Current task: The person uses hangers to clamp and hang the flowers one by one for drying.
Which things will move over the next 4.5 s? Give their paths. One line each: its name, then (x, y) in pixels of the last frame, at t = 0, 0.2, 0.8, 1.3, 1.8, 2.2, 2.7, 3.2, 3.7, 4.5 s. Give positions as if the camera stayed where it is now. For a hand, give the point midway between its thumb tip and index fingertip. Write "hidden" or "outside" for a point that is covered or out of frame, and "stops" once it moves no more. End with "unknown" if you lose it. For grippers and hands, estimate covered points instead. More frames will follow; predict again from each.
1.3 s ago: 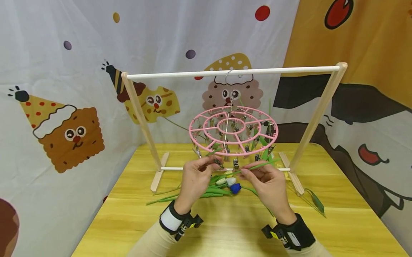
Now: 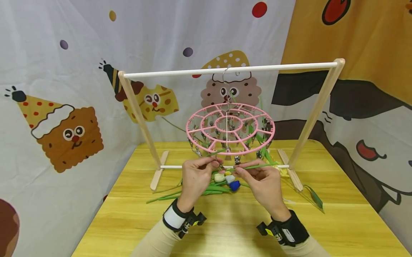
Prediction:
cream tulip with green stem: (234, 168) (235, 168) (234, 168) (231, 168) (221, 166) (209, 163) (202, 158) (195, 147) stops
yellow ruffled flower with stem: (298, 191) (298, 191) (298, 191) (298, 191) (298, 191) (298, 191) (298, 191) (298, 191) (298, 191) (292, 184)
left hand: (222, 159) (223, 159) (222, 159) (219, 159) (213, 154) (207, 151) (200, 146) (195, 141) (190, 141) (192, 162)
right hand: (240, 170) (241, 170) (240, 170) (241, 171) (246, 176) (252, 177) (264, 180) (269, 182) (279, 179) (298, 186)

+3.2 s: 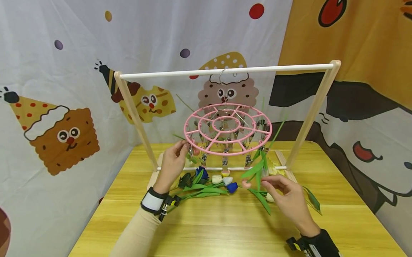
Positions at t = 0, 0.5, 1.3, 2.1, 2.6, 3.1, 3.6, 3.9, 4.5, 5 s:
yellow ruffled flower with stem: (299, 194) (299, 194) (288, 186) (287, 188) (286, 187) (276, 196) (261, 197) (254, 197) (243, 192) (242, 187)
left hand: (192, 143) (187, 143) (189, 164) (207, 185) (215, 191) (228, 198) (239, 198) (244, 196) (240, 196) (233, 190)
right hand: (266, 184) (276, 181) (295, 187) (297, 193) (295, 190) (285, 194) (272, 197) (264, 200) (251, 197) (260, 184)

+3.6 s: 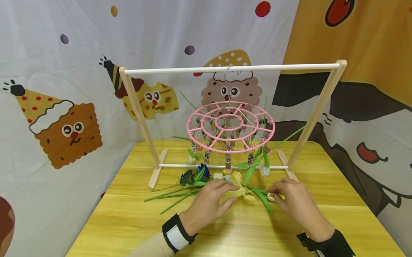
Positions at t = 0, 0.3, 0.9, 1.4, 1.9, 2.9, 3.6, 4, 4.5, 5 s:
yellow ruffled flower with stem: (267, 193) (260, 192) (249, 186) (250, 182) (251, 174) (238, 173) stops
left hand: (241, 196) (245, 194) (241, 194) (235, 188) (231, 183) (226, 183) (203, 159) (208, 154) stops
right hand: (273, 196) (265, 199) (252, 196) (262, 183) (267, 173) (254, 174) (251, 176) (249, 174) (247, 173) (246, 170)

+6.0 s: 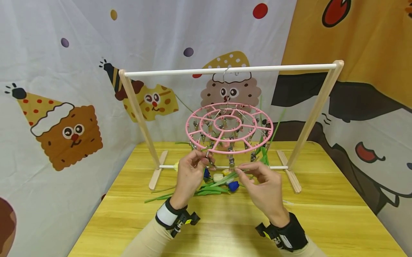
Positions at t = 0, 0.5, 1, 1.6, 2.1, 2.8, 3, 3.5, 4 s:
yellow ruffled flower with stem: (224, 168) (223, 168) (218, 167) (212, 166) (205, 162) stops
cream tulip with green stem: (253, 189) (253, 189) (253, 189) (253, 189) (253, 189) (259, 192) (258, 190) (260, 192) (272, 195)
left hand: (211, 158) (213, 156) (214, 159) (209, 154) (203, 150) (201, 151) (199, 153) (195, 169) (208, 184)
right hand: (241, 173) (239, 173) (234, 175) (242, 177) (256, 178) (265, 186) (258, 193) (262, 196) (278, 200)

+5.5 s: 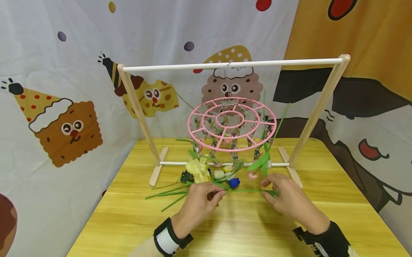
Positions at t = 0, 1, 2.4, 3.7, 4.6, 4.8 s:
cream tulip with green stem: (264, 191) (261, 175) (258, 165) (250, 156) stops
left hand: (228, 195) (246, 178) (237, 162) (225, 155) stops
right hand: (263, 193) (267, 180) (261, 161) (250, 158) stops

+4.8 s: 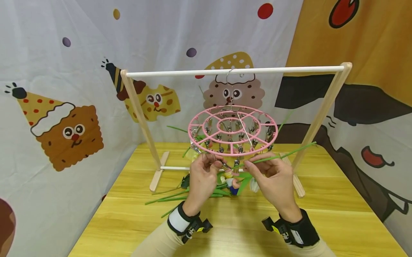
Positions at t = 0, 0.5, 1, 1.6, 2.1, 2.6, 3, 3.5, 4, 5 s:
cream tulip with green stem: (251, 162) (247, 163) (240, 166) (224, 170) (204, 168) (198, 159) stops
left hand: (224, 160) (226, 159) (223, 158) (214, 156) (203, 151) (196, 146) (193, 147) (188, 172) (192, 198) (204, 204)
right hand: (251, 165) (251, 165) (249, 166) (250, 174) (250, 183) (247, 192) (246, 200) (243, 203) (235, 209) (221, 205)

